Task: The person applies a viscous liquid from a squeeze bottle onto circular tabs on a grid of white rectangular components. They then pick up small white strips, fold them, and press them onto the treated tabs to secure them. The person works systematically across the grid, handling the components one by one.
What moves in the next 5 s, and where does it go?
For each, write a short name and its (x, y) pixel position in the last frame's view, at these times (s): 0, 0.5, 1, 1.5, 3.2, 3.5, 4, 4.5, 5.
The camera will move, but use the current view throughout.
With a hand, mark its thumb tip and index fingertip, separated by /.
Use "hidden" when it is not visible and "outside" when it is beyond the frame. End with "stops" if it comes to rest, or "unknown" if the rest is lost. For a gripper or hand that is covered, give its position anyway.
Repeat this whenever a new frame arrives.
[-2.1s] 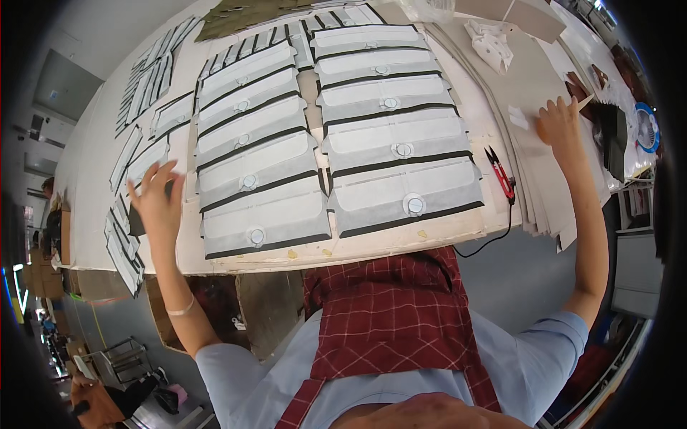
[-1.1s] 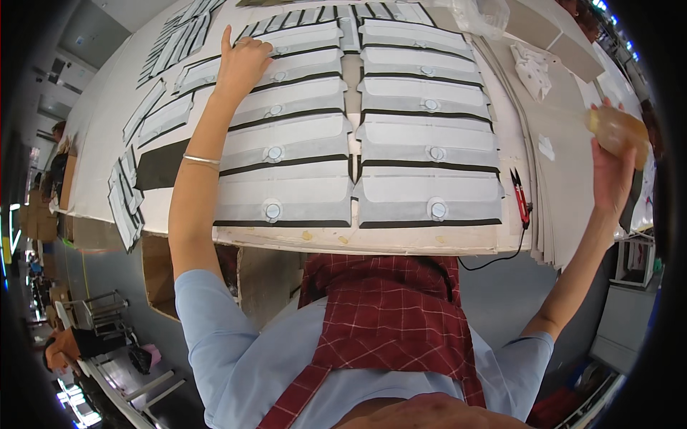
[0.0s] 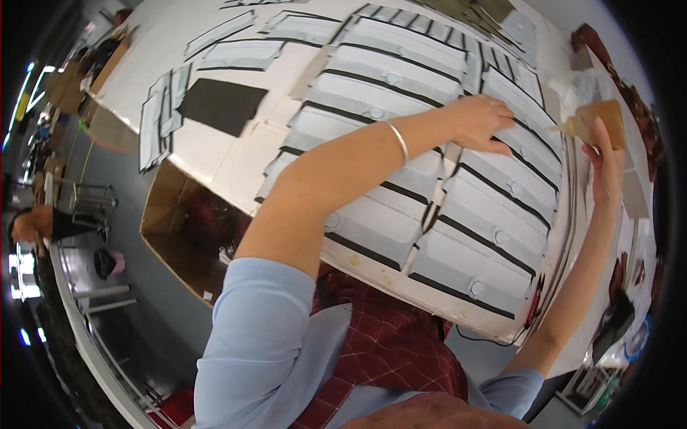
amber glue squeeze bottle: (599, 124) (607, 134) (620, 139) (615, 130) (574, 113) (567, 109) (565, 112) (623, 156) (576, 138)
right hand: (597, 123)/(595, 114) (608, 129)/(607, 123) (616, 138)/(617, 126) (610, 132)/(609, 121) (560, 101)/(569, 90) (555, 99)/(567, 89) (551, 101)/(566, 86) (609, 136)/(633, 131) (567, 125)/(569, 119)

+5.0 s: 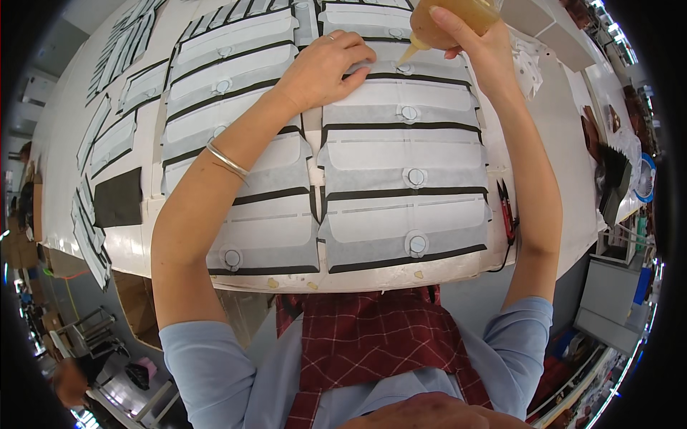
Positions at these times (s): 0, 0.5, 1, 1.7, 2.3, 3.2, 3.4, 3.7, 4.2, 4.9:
amber glue squeeze bottle: (453, 18) (450, 24) (528, 45) (470, 40) (461, 47) (471, 68) (478, 72) (472, 70) (465, 77) (522, 145)
left hand: (362, 70)/(368, 59) (362, 70)/(368, 59) (360, 70)/(367, 59) (377, 104)/(371, 75) (384, 125)/(370, 80) (372, 105)/(372, 77) (373, 105)/(371, 77) (373, 105)/(372, 77) (373, 105)/(372, 78) (388, 140)/(388, 109)
right hand: (431, 11)/(435, 2) (423, 22)/outside (501, 38)/(537, 10) (446, 41)/(466, 20) (429, 62)/(460, 17) (454, 74)/(456, 56) (459, 82)/(464, 61) (447, 85)/(456, 62) (436, 100)/(450, 67) (517, 156)/(515, 123)

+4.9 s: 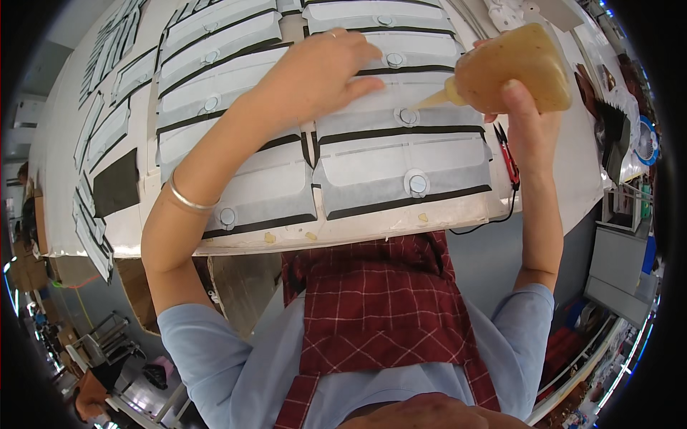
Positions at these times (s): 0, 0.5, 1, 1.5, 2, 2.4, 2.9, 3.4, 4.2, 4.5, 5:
amber glue squeeze bottle: (510, 72) (488, 71) (482, 77) (598, 130) (504, 144) (507, 160) (550, 174) (540, 191) (597, 140) (610, 126) (511, 105)
left hand: (376, 86)/(373, 59) (373, 156)/(373, 121) (371, 156)/(371, 121) (363, 173)/(369, 122) (362, 178)/(370, 118) (362, 175)/(370, 117) (355, 166)/(364, 115) (236, 115)/(234, 84) (226, 95)/(228, 91) (250, 95)/(248, 84) (341, 184)/(337, 158)
right hand: (506, 79)/(500, 54) (469, 83)/(468, 57) (459, 99)/(463, 56) (596, 151)/(600, 90) (495, 172)/(489, 107) (479, 207)/(487, 116) (531, 226)/(538, 114) (544, 265)/(540, 133) (626, 190)/(606, 105) (635, 170)/(613, 95) (536, 120)/(494, 64)

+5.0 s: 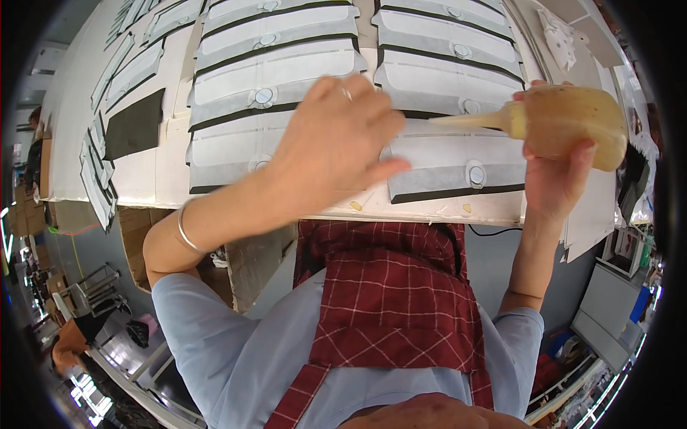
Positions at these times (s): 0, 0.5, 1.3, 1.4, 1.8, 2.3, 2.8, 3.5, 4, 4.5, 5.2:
amber glue squeeze bottle: (569, 124) (581, 60) (318, 54) (316, 58) (326, 53) (427, 37) outside outside hidden outside outside
left hand: (394, 162)/(398, 134) (370, 201)/(375, 198) (259, 210)/(247, 178) (260, 210)/(248, 177) (263, 212)/(253, 177) (262, 214)/(251, 178) (263, 149)/(247, 107) (274, 153)/(259, 107) (255, 124)/(243, 87) (271, 82)/(259, 56) (271, 87)/(258, 57)
right hand: (591, 144)/(556, 83) (606, 78)/(573, 37) (303, 62)/(305, 43) (302, 65)/(305, 47) (312, 65)/(314, 48) (441, 31)/(412, 2) outside outside unknown

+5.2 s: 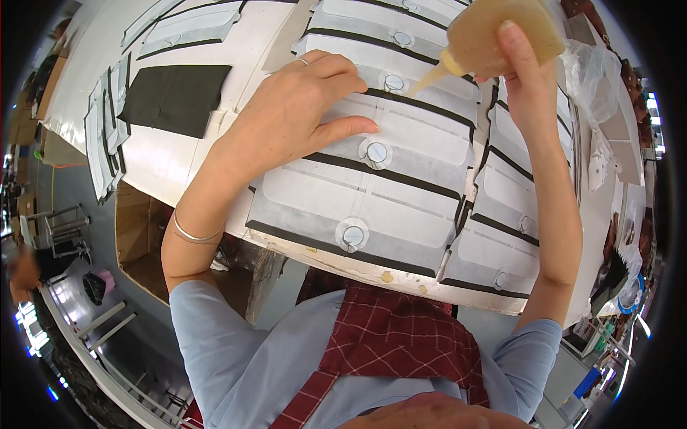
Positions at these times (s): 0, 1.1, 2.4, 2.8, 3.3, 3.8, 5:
amber glue squeeze bottle: (502, 35) (528, 10) (471, 3) (598, 22) outside outside (588, 71)
left hand: (363, 128)/(357, 88) (334, 67)/(360, 50) (333, 63)/(372, 49) (337, 59)/(378, 44) (356, 23)/(386, 11) (356, 23)/(382, 14) (439, 51)/(438, 25)
right hand: (508, 29)/(497, 7) outside outside unknown

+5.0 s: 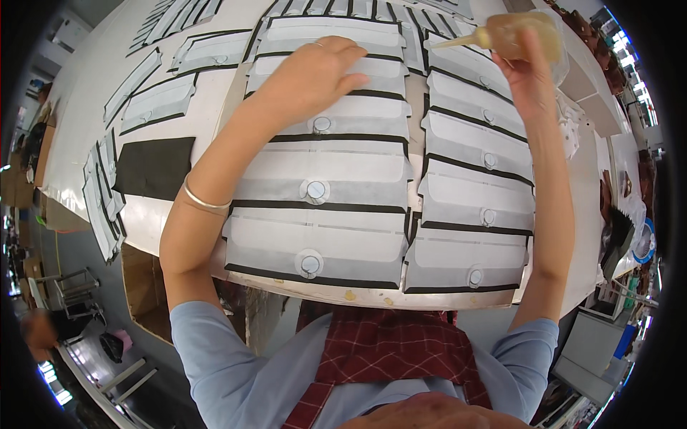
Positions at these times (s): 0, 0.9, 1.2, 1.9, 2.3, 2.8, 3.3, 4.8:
amber glue squeeze bottle: (522, 38) (464, 25) (460, 23) (483, 44) (473, 52) (476, 42) (491, 81) (484, 123)
left hand: (362, 76)/(359, 50) (392, 90)/(382, 63) (390, 89)/(382, 64) (381, 116)/(378, 87) (376, 118)/(374, 90) (374, 121)/(374, 89) (378, 172)/(380, 120) (360, 255)/(376, 191)
right hand: (527, 33)/(513, 26) (459, 14)/(453, 14) (447, 19)/(454, 7) (479, 38)/(473, 27) (466, 47)/(461, 37) (468, 48)/(476, 34) (489, 77)/(477, 62) (484, 123)/(470, 106)

